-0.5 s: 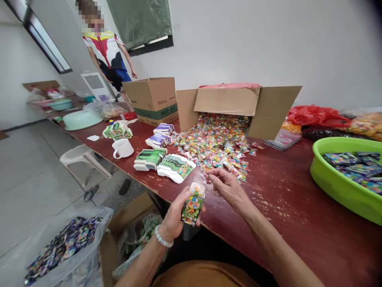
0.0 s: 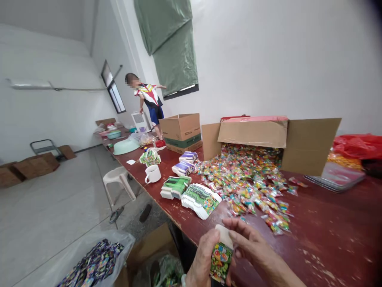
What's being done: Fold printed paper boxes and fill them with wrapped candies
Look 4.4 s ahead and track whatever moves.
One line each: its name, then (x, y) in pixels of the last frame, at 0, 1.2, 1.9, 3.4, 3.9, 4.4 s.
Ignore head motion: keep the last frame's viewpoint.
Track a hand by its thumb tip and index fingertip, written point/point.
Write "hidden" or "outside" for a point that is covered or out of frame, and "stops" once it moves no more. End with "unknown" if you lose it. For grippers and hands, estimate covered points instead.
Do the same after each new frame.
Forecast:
flat green printed paper box: (202, 199) (202, 199) (202, 199) (204, 197) (204, 197) (221, 253)
left hand: (216, 234)/(232, 243) (214, 240)/(222, 231) (217, 241)/(219, 233) (212, 207)/(207, 202) (210, 206)/(205, 203) (228, 265)/(235, 260)
right hand: (226, 234)/(222, 228) (221, 255)/(218, 247) (226, 263)/(213, 235) (249, 231)/(248, 220) (249, 229)/(247, 218) (219, 227)/(215, 224)

